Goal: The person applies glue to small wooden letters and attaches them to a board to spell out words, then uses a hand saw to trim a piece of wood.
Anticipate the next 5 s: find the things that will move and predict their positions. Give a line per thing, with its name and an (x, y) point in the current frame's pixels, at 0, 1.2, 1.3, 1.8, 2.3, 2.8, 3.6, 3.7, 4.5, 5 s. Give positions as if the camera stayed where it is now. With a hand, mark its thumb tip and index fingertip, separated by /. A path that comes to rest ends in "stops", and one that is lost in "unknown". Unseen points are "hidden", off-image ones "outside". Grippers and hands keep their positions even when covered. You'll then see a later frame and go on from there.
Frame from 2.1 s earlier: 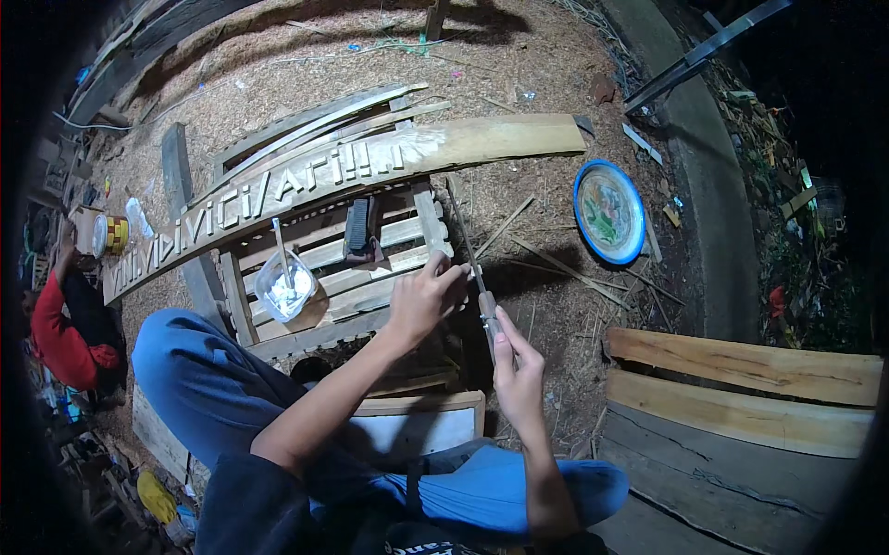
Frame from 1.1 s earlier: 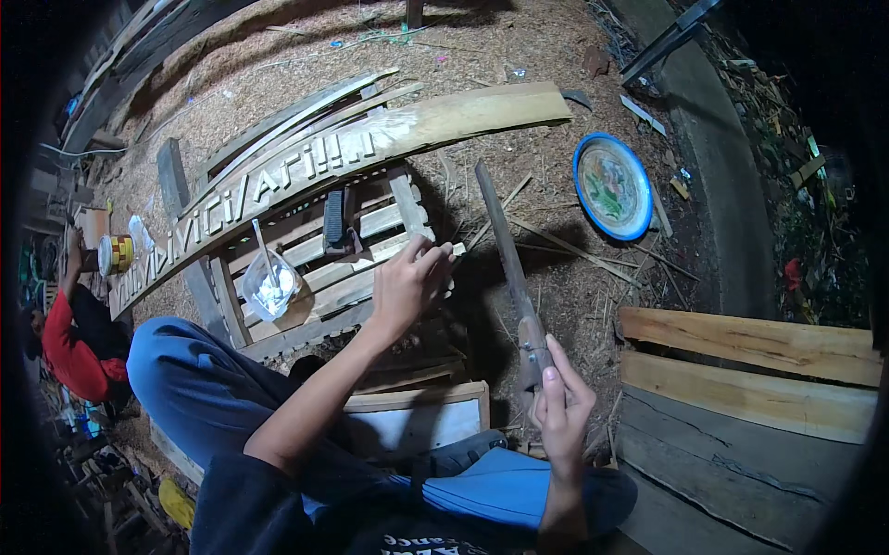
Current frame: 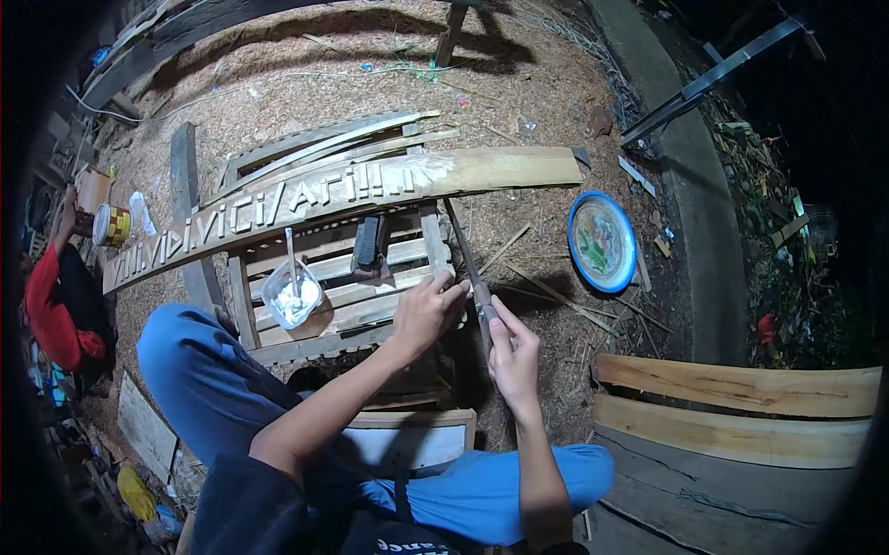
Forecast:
hand saw with grey handle: (475, 280) (477, 293) (477, 294) (473, 294) (479, 294) (481, 309) (507, 322) (493, 311) (493, 304) (501, 309)
right hand: (492, 317)/(491, 297) (492, 341)/(493, 317) (492, 341)/(492, 318) (484, 339)/(483, 317) (494, 339)/(492, 319) (499, 361)/(500, 338) (512, 376)/(524, 335) (499, 364)/(509, 330) (515, 340)/(509, 322) (522, 352)/(516, 332)

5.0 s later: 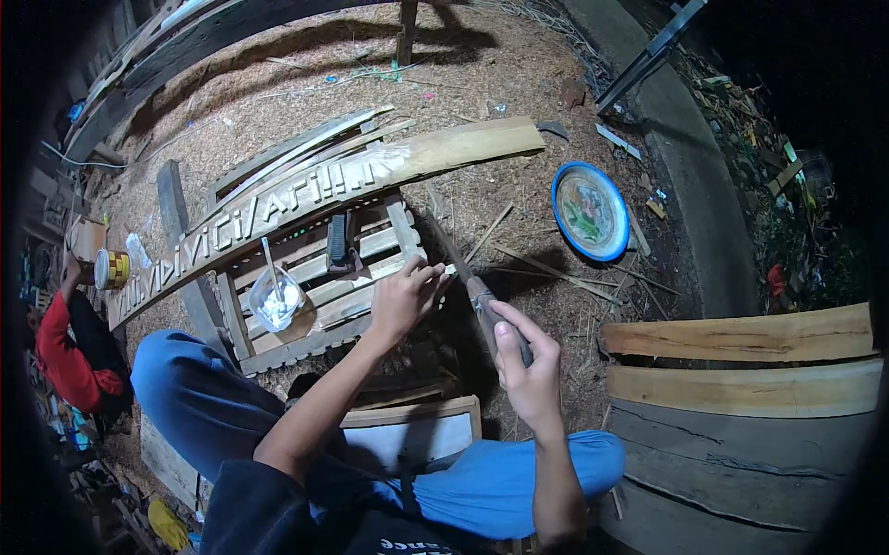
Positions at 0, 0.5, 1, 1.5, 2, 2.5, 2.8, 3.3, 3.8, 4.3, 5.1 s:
hand saw with grey handle: (471, 282) (458, 280) (464, 280) (457, 285) (454, 281) (452, 266) (451, 262) (458, 270) (460, 281) (450, 273) (452, 267)
right hand: (498, 323)/(492, 305) (481, 328)/(477, 307) (483, 320)/(477, 302) (481, 326)/(477, 304) (476, 323)/(471, 303) (470, 300)/(468, 282) (475, 295)/(474, 273) (476, 302)/(475, 283) (490, 312)/(482, 296) (483, 308)/(478, 292) (477, 297)/(475, 281)

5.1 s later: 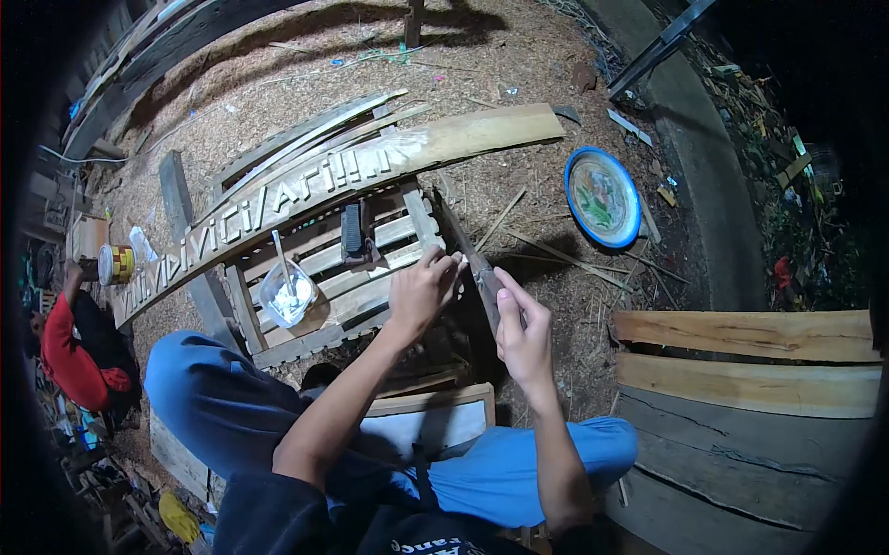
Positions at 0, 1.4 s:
hand saw with grey handle: (474, 257) (483, 277)
right hand: (500, 288)/(496, 271) (506, 318)/(508, 292)

